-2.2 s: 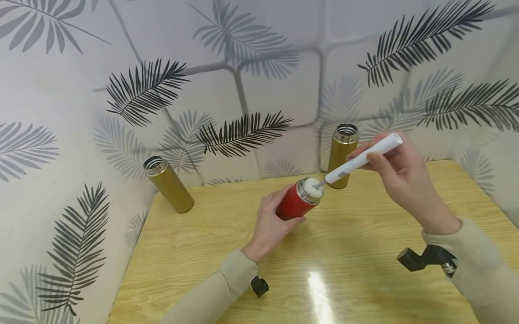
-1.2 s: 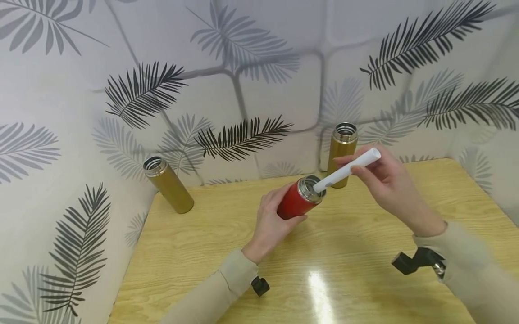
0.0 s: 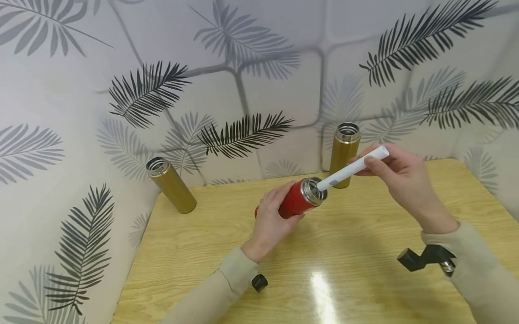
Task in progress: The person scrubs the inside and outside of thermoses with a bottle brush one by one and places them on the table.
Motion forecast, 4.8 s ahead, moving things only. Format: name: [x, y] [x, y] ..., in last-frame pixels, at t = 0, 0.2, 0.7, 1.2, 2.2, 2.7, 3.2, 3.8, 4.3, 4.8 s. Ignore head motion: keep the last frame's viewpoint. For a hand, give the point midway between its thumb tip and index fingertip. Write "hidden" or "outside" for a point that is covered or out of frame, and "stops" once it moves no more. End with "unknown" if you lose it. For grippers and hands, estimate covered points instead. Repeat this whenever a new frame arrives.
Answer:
red thermos: [290, 202] [290, 201] [297, 200] [299, 201] [291, 204] [285, 202] [276, 203] [284, 204] stops
white sponge bottle brush: [337, 177] [329, 183] [332, 184] [324, 189] [352, 177] [365, 169] [392, 160] [368, 162] [371, 157] [377, 160]
left hand: [298, 196] [298, 195] [302, 195] [304, 196] [296, 199] [293, 198] [284, 197] [290, 197] stops
right hand: [355, 162] [348, 168] [349, 168] [336, 177] [372, 161] [391, 150] [420, 138] [405, 145] stops

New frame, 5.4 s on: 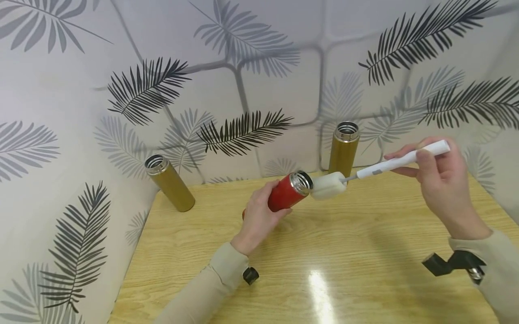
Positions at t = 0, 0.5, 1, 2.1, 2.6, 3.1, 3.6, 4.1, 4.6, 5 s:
red thermos: [280, 196] [281, 198] [288, 205] [293, 192] [286, 184] [286, 203] stops
white sponge bottle brush: [376, 169] [373, 174] [368, 160] [379, 146] [382, 154] [389, 167] [376, 163] [354, 169] [349, 176] [345, 180]
left hand: [285, 193] [286, 193] [295, 199] [297, 187] [290, 182] [285, 184] [283, 183] stops
right hand: [403, 151] [405, 152] [405, 145] [405, 130] [410, 137] [423, 155] [410, 165] [389, 176] [368, 184] [361, 188]

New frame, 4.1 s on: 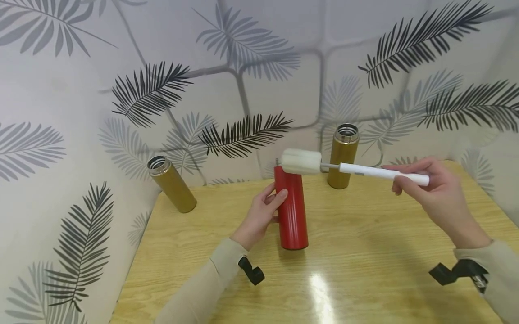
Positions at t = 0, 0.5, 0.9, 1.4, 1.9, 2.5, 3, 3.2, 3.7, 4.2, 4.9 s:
red thermos: [291, 206] [291, 205] [291, 205] [286, 200] [280, 193] [288, 205] [289, 206] [286, 203] [278, 188] [275, 186] [289, 203]
white sponge bottle brush: [355, 169] [351, 177] [347, 180] [342, 201] [342, 218] [347, 187] [347, 178] [345, 182] [339, 210] [343, 209] [349, 187]
left hand: [284, 183] [283, 183] [282, 183] [276, 178] [266, 172] [275, 178] [280, 182] [278, 180] [267, 170] [264, 168] [283, 184]
right hand: [390, 176] [370, 184] [362, 188] [356, 203] [356, 212] [359, 190] [360, 187] [357, 189] [350, 211] [353, 210] [359, 194]

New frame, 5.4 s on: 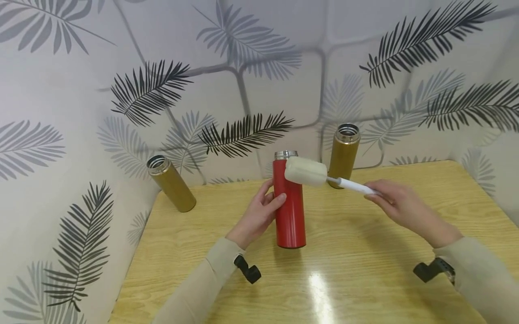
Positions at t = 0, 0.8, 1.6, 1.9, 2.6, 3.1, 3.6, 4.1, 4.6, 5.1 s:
red thermos: [289, 202] [275, 185] [284, 193] [288, 202] [287, 200] [279, 190] [276, 186] [287, 197] [288, 203] [285, 197]
white sponge bottle brush: [347, 184] [343, 213] [347, 197] [350, 188] [345, 189] [343, 211] [344, 212] [346, 189] [349, 180] [339, 202]
left hand: [283, 184] [264, 170] [273, 178] [281, 186] [281, 185] [269, 176] [267, 175] [277, 184] [285, 189] [278, 184]
right hand: [358, 192] [354, 213] [358, 201] [359, 193] [356, 196] [353, 213] [353, 211] [357, 196] [359, 190] [349, 208]

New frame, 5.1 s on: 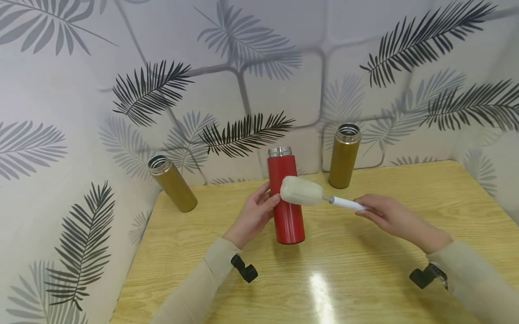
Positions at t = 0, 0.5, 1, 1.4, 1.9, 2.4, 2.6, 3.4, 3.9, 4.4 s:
red thermos: [285, 197] [277, 186] [276, 185] [284, 193] [284, 203] [285, 202] [283, 195] [276, 185] [282, 194] [285, 204]
white sponge bottle brush: [340, 202] [340, 216] [342, 212] [343, 200] [343, 189] [344, 190] [341, 198] [345, 212] [346, 197] [348, 186]
left hand: [279, 184] [271, 177] [269, 176] [275, 182] [283, 191] [281, 190] [278, 185] [271, 177] [274, 184] [282, 193]
right hand: [350, 207] [349, 218] [352, 213] [353, 204] [354, 195] [352, 197] [349, 203] [353, 213] [353, 201] [356, 193]

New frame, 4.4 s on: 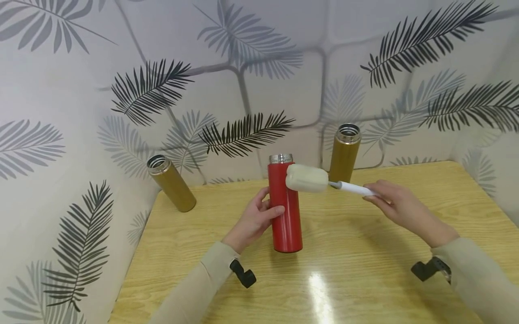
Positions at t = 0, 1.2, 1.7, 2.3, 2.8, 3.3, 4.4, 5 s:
red thermos: [285, 204] [275, 185] [261, 175] [263, 176] [265, 175] [265, 175] [222, 176] [204, 179]
white sponge bottle brush: [348, 186] [344, 219] [345, 230] [334, 206] [326, 212] [323, 213] [345, 214] [352, 221]
left hand: [282, 193] [269, 177] [257, 171] [264, 175] [268, 175] [268, 175] [227, 173] [210, 177]
right hand: [356, 193] [350, 220] [357, 225] [349, 211] [340, 210] [338, 212] [358, 214] [372, 223]

